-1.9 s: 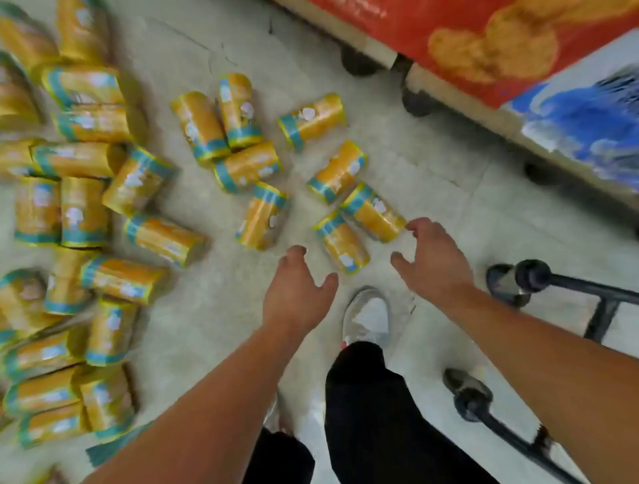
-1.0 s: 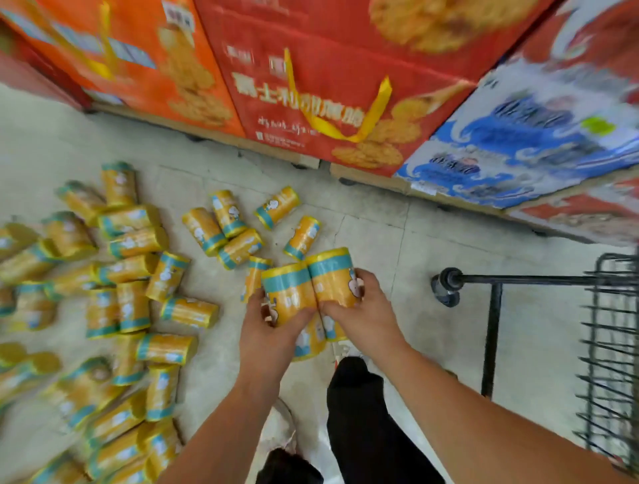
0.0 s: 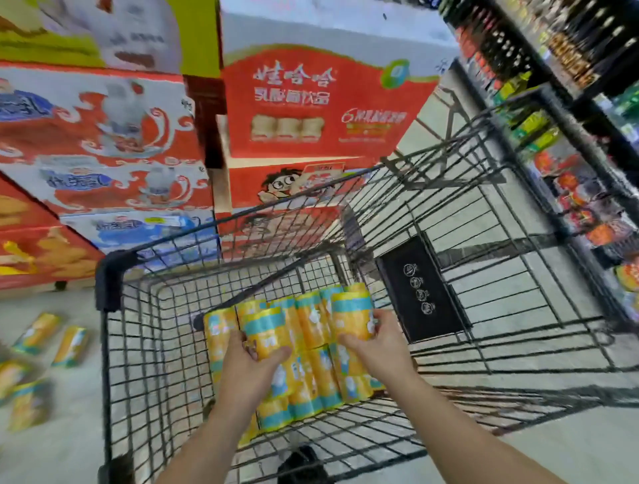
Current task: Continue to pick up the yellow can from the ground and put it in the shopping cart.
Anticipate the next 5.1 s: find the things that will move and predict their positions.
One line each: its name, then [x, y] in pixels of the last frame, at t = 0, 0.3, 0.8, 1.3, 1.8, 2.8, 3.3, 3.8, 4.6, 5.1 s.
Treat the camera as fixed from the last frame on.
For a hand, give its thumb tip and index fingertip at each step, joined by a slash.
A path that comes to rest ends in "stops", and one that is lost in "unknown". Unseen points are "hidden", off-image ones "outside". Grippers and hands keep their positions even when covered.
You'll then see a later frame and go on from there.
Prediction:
yellow can with teal band: [274, 349] [291, 391] [296, 397] hidden hidden hidden hidden [306, 402] stops
yellow can with teal band: [353, 327] [323, 377] [328, 384] hidden hidden hidden hidden [337, 388] stops
yellow can with teal band: [31, 405] [31, 405] [31, 405] [31, 405] [31, 405] outside outside [209, 301] [340, 307] hidden
yellow can with teal band: [71, 346] [71, 346] [71, 346] [71, 346] [71, 346] [29, 358] outside [289, 286] [363, 295] [359, 297]
left hand: [291, 346]/[262, 333] [318, 384]/[288, 370] [294, 377]/[270, 370] outside outside outside outside [231, 303]/[203, 280] [349, 307]/[330, 309] [240, 278]/[230, 267]
right hand: [338, 338]/[364, 316] [316, 380]/[336, 360] [322, 363]/[336, 352] outside outside [21, 365]/[46, 339] outside [285, 306]/[308, 258] [358, 307]/[366, 283] [269, 267]/[270, 246]

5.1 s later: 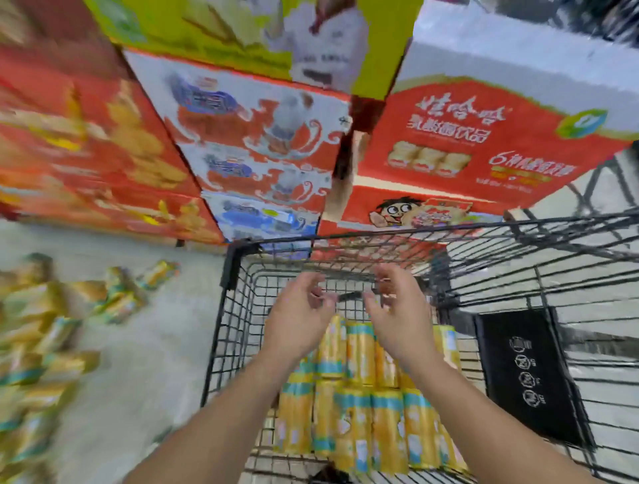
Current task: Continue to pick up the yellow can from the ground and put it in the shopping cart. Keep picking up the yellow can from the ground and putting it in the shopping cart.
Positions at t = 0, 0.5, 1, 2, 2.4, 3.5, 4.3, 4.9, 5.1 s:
yellow can with teal band: [123, 307] [123, 307] [123, 307] [98, 296] outside [346, 342] stops
yellow can with teal band: [156, 275] [156, 275] [156, 275] [130, 280] outside [375, 345] [377, 339] stops
black wire shopping cart: [419, 349] [419, 349] [419, 349] [419, 349] [419, 349] [419, 349] [419, 349] [458, 351] [449, 353]
left hand: [334, 294]/[326, 279] outside [21, 315]/[17, 304] [97, 303]/[86, 291] outside [367, 343]/[334, 331] [342, 413]/[308, 372] outside outside
right hand: [365, 292]/[371, 270] outside [83, 279]/[87, 266] [116, 290]/[129, 270] outside [368, 342]/[396, 341] [377, 431]/[383, 387] outside outside

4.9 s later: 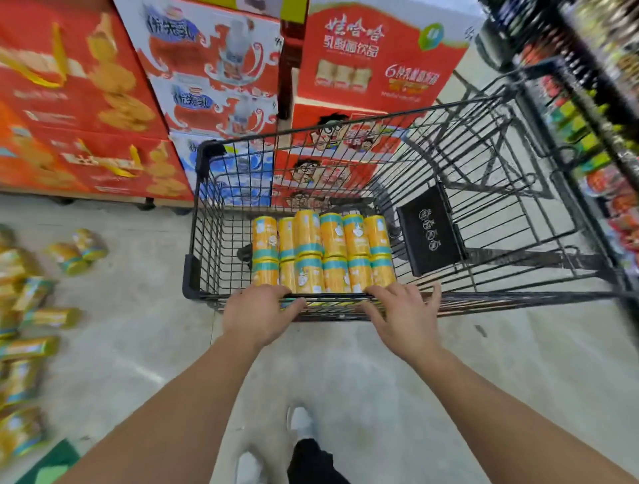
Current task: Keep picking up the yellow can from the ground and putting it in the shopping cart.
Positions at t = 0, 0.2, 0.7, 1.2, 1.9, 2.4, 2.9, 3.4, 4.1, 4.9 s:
black wire shopping cart: [384, 220] [380, 223] [334, 238] [248, 246] [187, 241] [265, 272] stops
left hand: [304, 298]/[288, 294] [293, 298]/[277, 299] [211, 330]/[194, 330] [83, 375]/[90, 374] outside outside outside outside outside outside
right hand: [361, 303]/[366, 292] [357, 306]/[359, 303] [284, 329]/[286, 333] [161, 355]/[168, 345] [30, 393]/[66, 380] outside outside outside outside outside

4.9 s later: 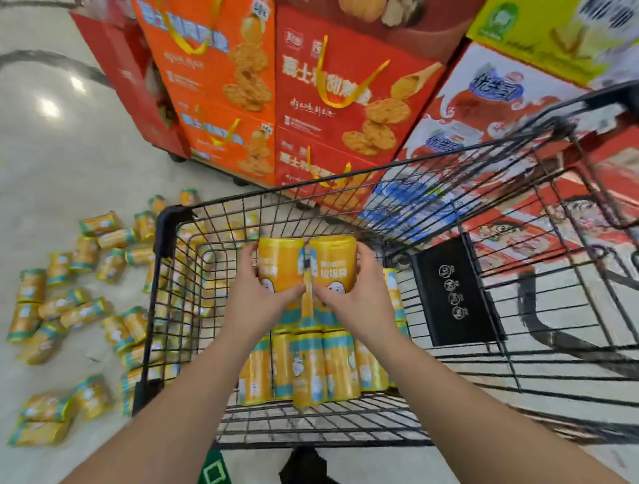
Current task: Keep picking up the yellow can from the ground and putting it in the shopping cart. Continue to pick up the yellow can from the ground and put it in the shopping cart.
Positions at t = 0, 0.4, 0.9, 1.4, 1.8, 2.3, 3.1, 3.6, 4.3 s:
yellow can with teal band: [281, 277] [271, 341] [279, 366] [278, 360] stops
yellow can with teal band: [332, 275] [404, 343] [399, 362] hidden hidden hidden hidden [314, 362] hidden
yellow can with teal band: [148, 396] [148, 396] [148, 396] [148, 396] [148, 396] [150, 397] [15, 367] [159, 274] [343, 365]
yellow can with teal band: [180, 378] [180, 378] [180, 378] [180, 378] [180, 378] [178, 381] [59, 352] [231, 275] [376, 364]
left hand: [305, 283]/[260, 242] [291, 342]/[260, 327] [286, 341]/[253, 332] outside outside [141, 423]/[147, 388] [16, 376]/[0, 354] [167, 277]/[145, 246] [357, 357]/[326, 349]
right hand: [310, 283]/[347, 241] [387, 344]/[416, 324] [376, 336]/[402, 320] [52, 245]/[92, 207] [37, 387]/[64, 362] [162, 383]/[185, 363] [27, 355]/[57, 321] [186, 267]/[249, 232] [357, 351]/[386, 338]

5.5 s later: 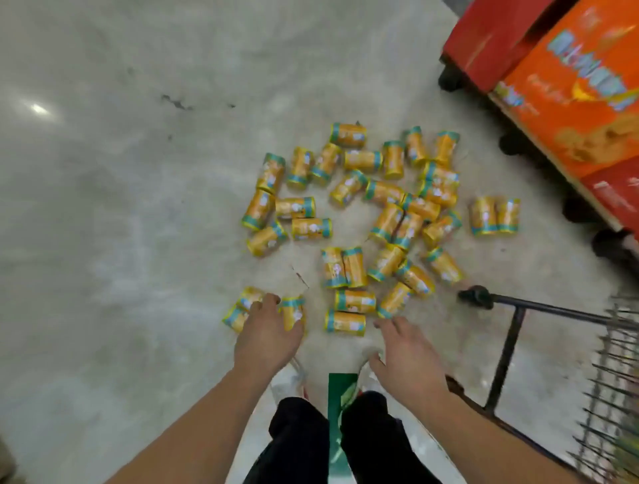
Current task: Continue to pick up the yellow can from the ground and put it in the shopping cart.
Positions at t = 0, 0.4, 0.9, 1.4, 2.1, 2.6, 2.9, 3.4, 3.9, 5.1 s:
yellow can with teal band: [293, 312] [292, 310] [298, 318] [546, 222] outside outside outside stops
yellow can with teal band: [345, 322] [335, 322] [340, 324] outside outside outside outside hidden hidden hidden
yellow can with teal band: [236, 319] [236, 319] [236, 319] [236, 319] [236, 319] [236, 319] [236, 319] [236, 319] [236, 319] [308, 268]
yellow can with teal band: [252, 298] [252, 298] [252, 298] [252, 298] [252, 298] [252, 298] [252, 298] [252, 298] [252, 298] [517, 253]
left hand: [301, 317]/[279, 300] [307, 320]/[282, 303] [312, 322]/[287, 305] [611, 249]/[521, 161] outside outside outside outside [237, 337]/[218, 339] [350, 265]/[261, 188]
right hand: [371, 348]/[375, 321] [338, 342]/[337, 314] [342, 339]/[347, 313] outside outside outside outside outside [279, 319]/[283, 297] [496, 269]/[564, 171]

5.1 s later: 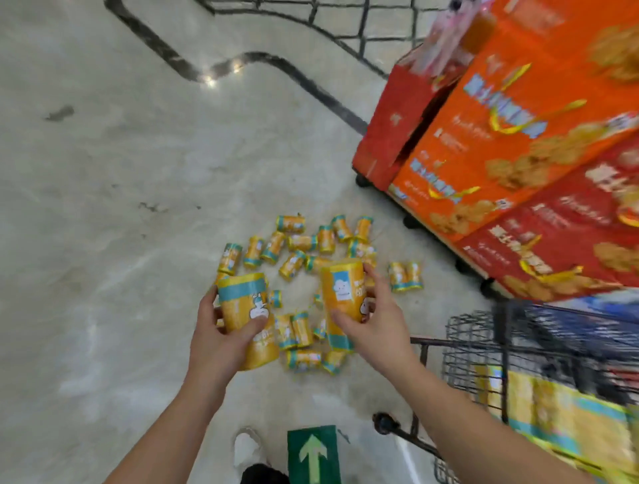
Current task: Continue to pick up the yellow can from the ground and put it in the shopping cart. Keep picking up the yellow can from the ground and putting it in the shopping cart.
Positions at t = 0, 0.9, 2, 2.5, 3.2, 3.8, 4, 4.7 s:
yellow can with teal band: [248, 319] outside hidden hidden hidden hidden hidden hidden
yellow can with teal band: [344, 303] outside hidden hidden hidden hidden hidden hidden
yellow can with teal band: [304, 359] [304, 359] [304, 359] [304, 359] [311, 354] [339, 305] [410, 284] outside
yellow can with teal band: [333, 360] [333, 360] [333, 360] [333, 360] [341, 354] [378, 305] [462, 279] outside
left hand: [267, 316]/[223, 281] outside [564, 354]/[523, 323] [313, 344]/[305, 321] [305, 362]/[311, 348] [351, 312]/[332, 289] [429, 289]/[401, 263] outside
right hand: [331, 312]/[358, 265] outside outside [336, 336]/[349, 331] [335, 352]/[354, 352] [368, 307]/[392, 296] [446, 281]/[483, 266] outside

